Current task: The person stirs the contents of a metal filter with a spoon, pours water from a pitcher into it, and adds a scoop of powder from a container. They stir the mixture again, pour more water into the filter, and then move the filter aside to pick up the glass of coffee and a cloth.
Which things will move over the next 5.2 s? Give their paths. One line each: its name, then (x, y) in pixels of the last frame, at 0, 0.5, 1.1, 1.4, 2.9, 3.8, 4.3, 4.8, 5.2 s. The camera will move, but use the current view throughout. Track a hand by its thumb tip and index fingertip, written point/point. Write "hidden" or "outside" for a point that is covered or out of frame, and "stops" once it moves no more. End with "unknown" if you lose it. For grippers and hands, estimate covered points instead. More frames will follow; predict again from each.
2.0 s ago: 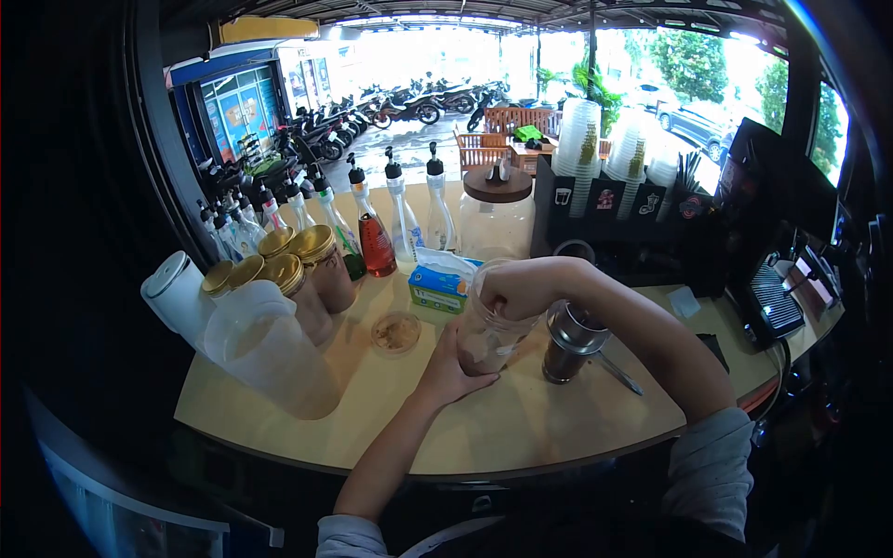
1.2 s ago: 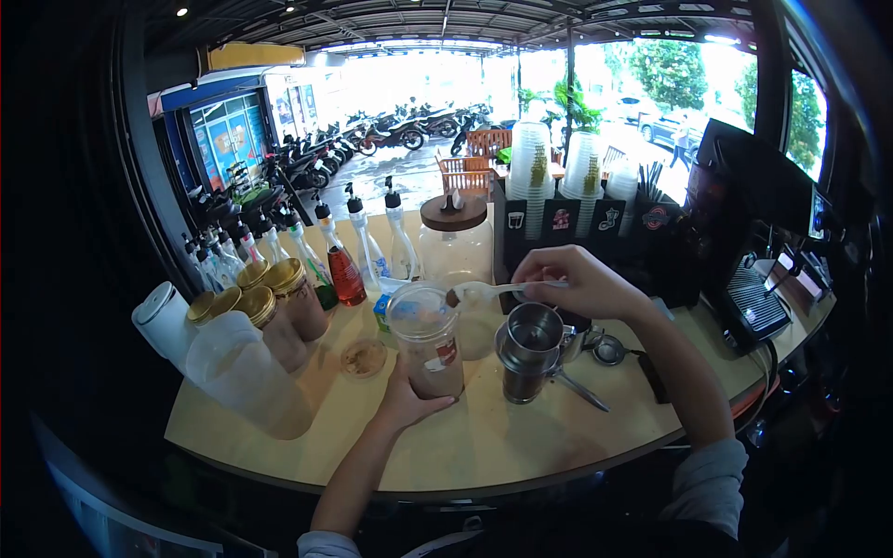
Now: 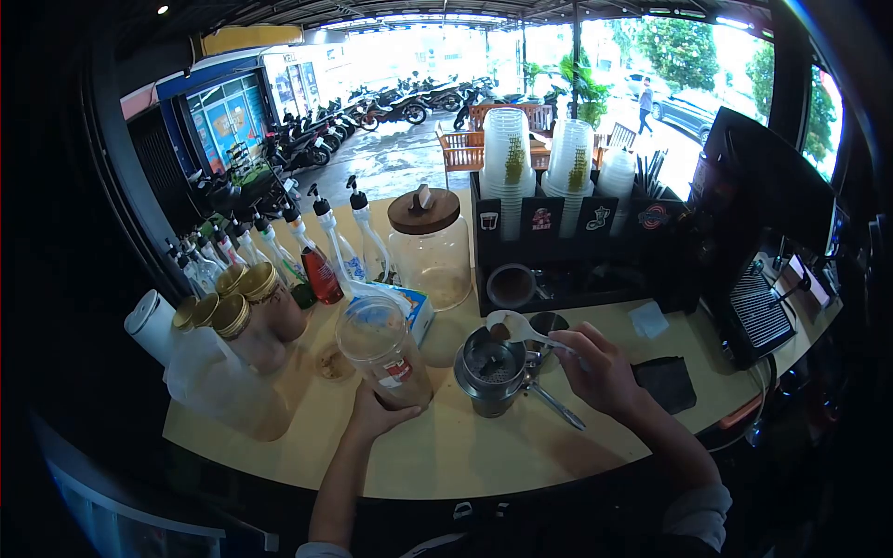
white plastic scoop spoon: (526, 331) (528, 354) (529, 341) (524, 338) hidden hidden hidden hidden hidden
small steel pitcher: (547, 329) (547, 329) (547, 329) (547, 329) hidden (547, 341) (569, 341) (556, 325) (544, 321)
left hand: (419, 408)/(401, 368) (420, 408)/(401, 368) (420, 408)/(399, 367) (420, 408)/(400, 367) (359, 387)/(334, 372) (502, 392)/(486, 334) stops
right hand: (560, 348)/(555, 332) (567, 370)/(562, 355) (565, 361)/(557, 342) (558, 362)/(550, 344) (517, 316)/(511, 300) (569, 341)/(568, 352) (599, 323)/(603, 332) (578, 299)/(596, 302) (560, 294)/(582, 290)

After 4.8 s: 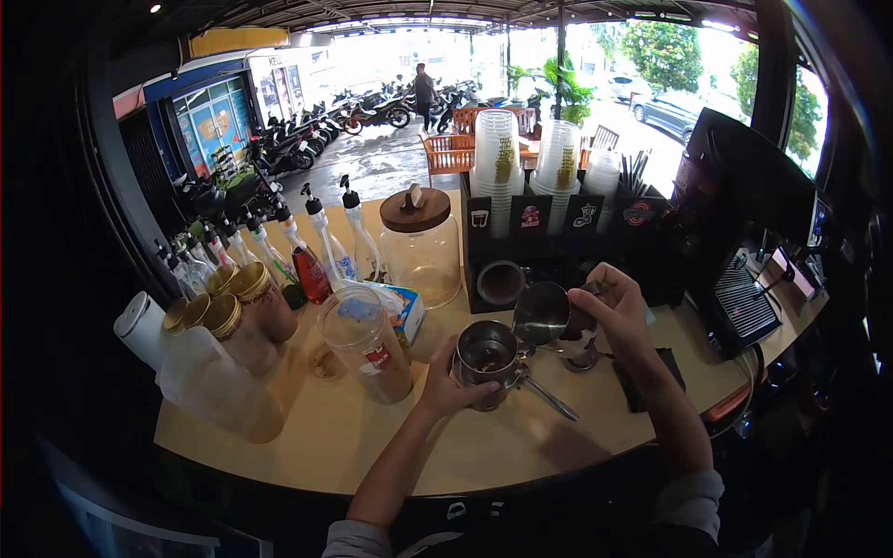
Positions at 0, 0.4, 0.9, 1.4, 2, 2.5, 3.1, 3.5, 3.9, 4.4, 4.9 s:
metal coffee drip filter: (487, 354) (487, 353) (488, 354) (488, 354) (488, 354) (488, 353) (488, 353) (488, 353) (488, 351) (488, 332) (489, 338)
small steel pitcher: (550, 314) (537, 310) (529, 308) (527, 307) (521, 303) (526, 298) (527, 294) (519, 290) (527, 285) (566, 279) (554, 325)
left hand: (498, 383)/(483, 334) (498, 383)/(482, 333) (498, 384)/(483, 333) (499, 384)/(483, 332) (497, 384)/(482, 332) (499, 384)/(483, 332) (498, 384)/(482, 331) (499, 385)/(482, 332) (503, 375)/(480, 321) (500, 356)/(479, 299) (500, 366)/(477, 302)
right hand: (570, 289)/(587, 291) (553, 284)/(573, 280) (544, 285)/(567, 280) (542, 283)/(565, 279) (538, 277)/(563, 275) (542, 269)/(568, 268) (543, 264)/(568, 263) (531, 261)/(556, 260) (535, 252)/(559, 253) (579, 240)/(594, 250) (565, 302)/(572, 311)

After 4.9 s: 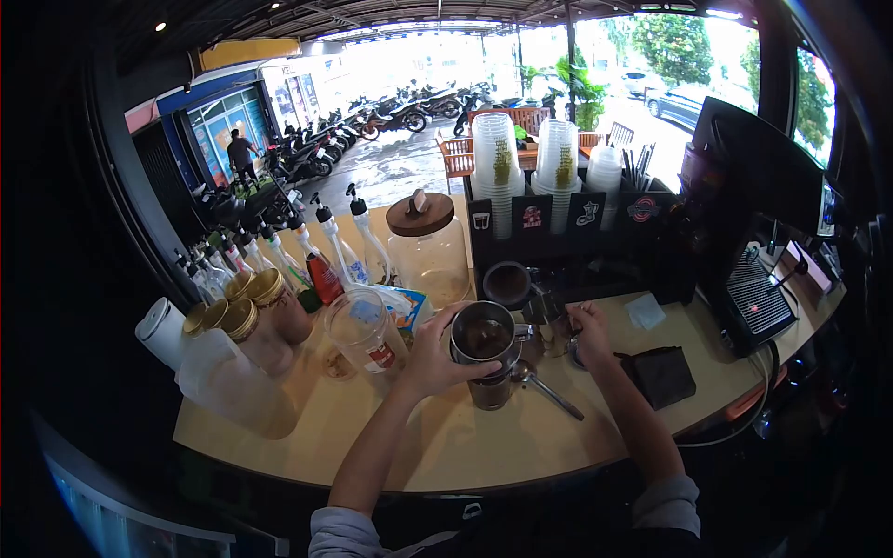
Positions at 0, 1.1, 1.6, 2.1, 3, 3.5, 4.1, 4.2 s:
metal coffee drip filter: (484, 336) (484, 342) (495, 342) (485, 339) (488, 349) (492, 350) stops
small steel pitcher: (550, 324) (532, 339) stops
long metal spoon: (547, 391) (546, 372) (519, 328) (494, 349) (504, 353) (507, 359) (509, 349) (506, 356)
left hand: (496, 364)/(475, 302) (500, 366)/(476, 307) (512, 367)/(484, 309) (500, 364)/(474, 303) (492, 380)/(493, 306) (491, 384)/(498, 308) stops
right hand: (568, 301)/(576, 309) (567, 394)/(569, 389) (557, 373)/(551, 350) (538, 375)/(518, 338) (554, 360)/(520, 339) (557, 350)/(523, 338) (557, 341)/(528, 334) (550, 344)/(528, 339)

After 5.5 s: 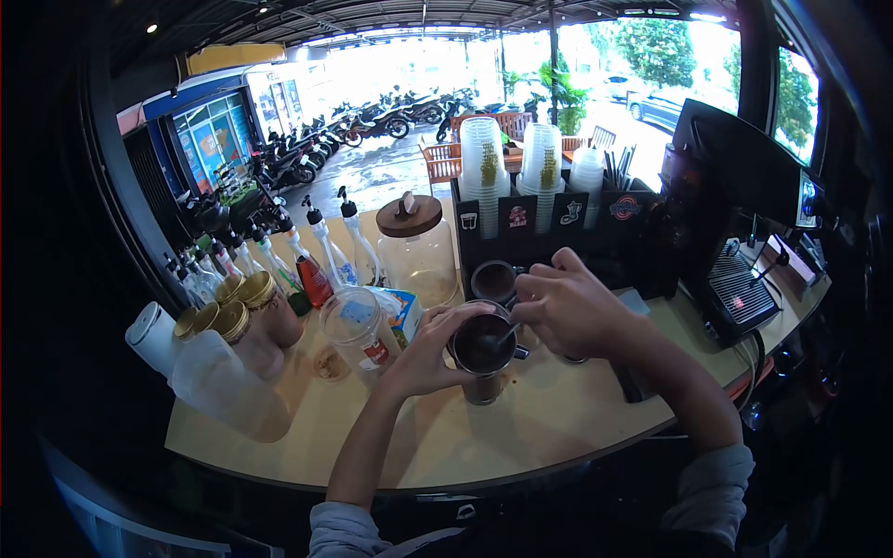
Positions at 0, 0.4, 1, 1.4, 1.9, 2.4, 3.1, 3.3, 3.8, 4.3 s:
left hand: (483, 376)/(491, 305) (484, 377)/(492, 307) (484, 381)/(495, 308) (486, 373)/(482, 302) (486, 372)/(482, 303) (486, 374)/(484, 301) (478, 376)/(476, 304) (479, 374)/(472, 306) (502, 364)/(461, 318) (489, 366)/(476, 300)

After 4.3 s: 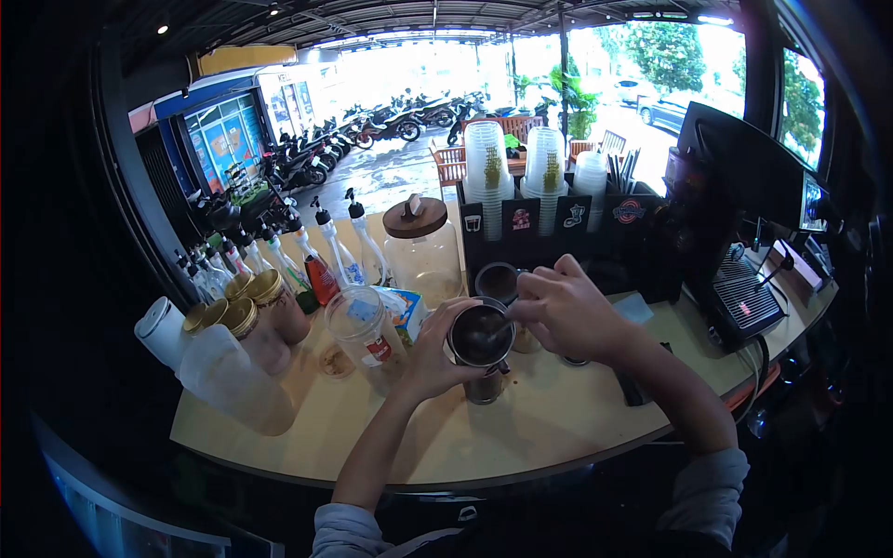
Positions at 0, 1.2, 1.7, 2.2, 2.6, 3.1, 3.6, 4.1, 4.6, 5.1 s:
long metal spoon: (501, 328) (495, 328) (495, 325) (494, 323) (491, 317) (492, 325) (502, 308) stops
right hand: (526, 324)/(528, 320) (522, 311)/(513, 308) (519, 309)/(508, 302) (518, 302)/(511, 297) (514, 303)/(507, 296) (515, 304)/(508, 301) (516, 304)/(512, 301) (521, 305)/(517, 299) (519, 313)/(514, 303) (522, 305)/(515, 297)

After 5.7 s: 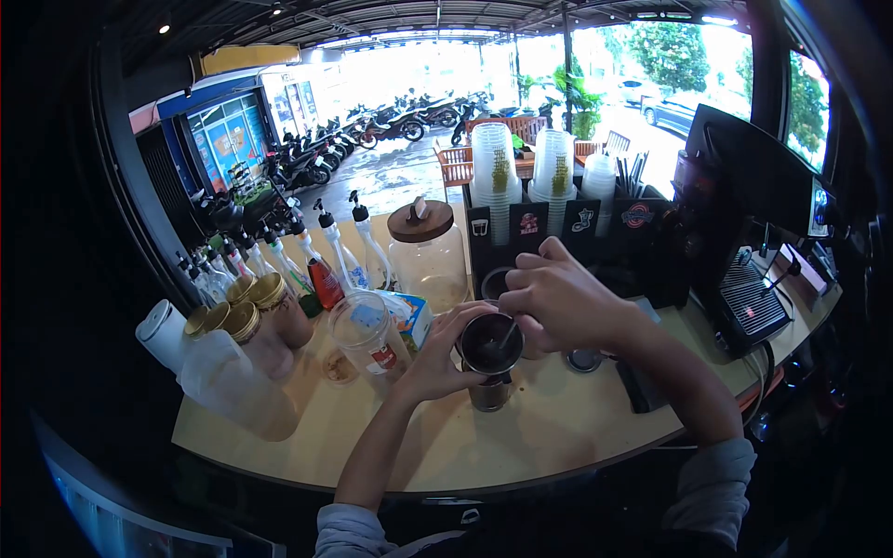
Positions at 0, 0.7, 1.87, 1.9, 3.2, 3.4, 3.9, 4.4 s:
long metal spoon: (508, 335) (502, 336) (500, 336) (503, 337) (505, 325) (502, 326) (491, 326) (545, 306)
left hand: (490, 373)/(493, 305) (490, 378)/(493, 307) (493, 379)/(491, 308) (493, 378)/(490, 307) (498, 374)/(475, 315) (499, 376)/(474, 319) (498, 345)/(476, 304) (481, 313)/(476, 309)
right hand: (529, 313)/(522, 307) (521, 321)/(518, 314) (521, 321)/(515, 315) (523, 320)/(517, 315) (527, 319)/(533, 303) (521, 321)/(527, 304) (506, 318)/(508, 302) (554, 283)/(552, 265)

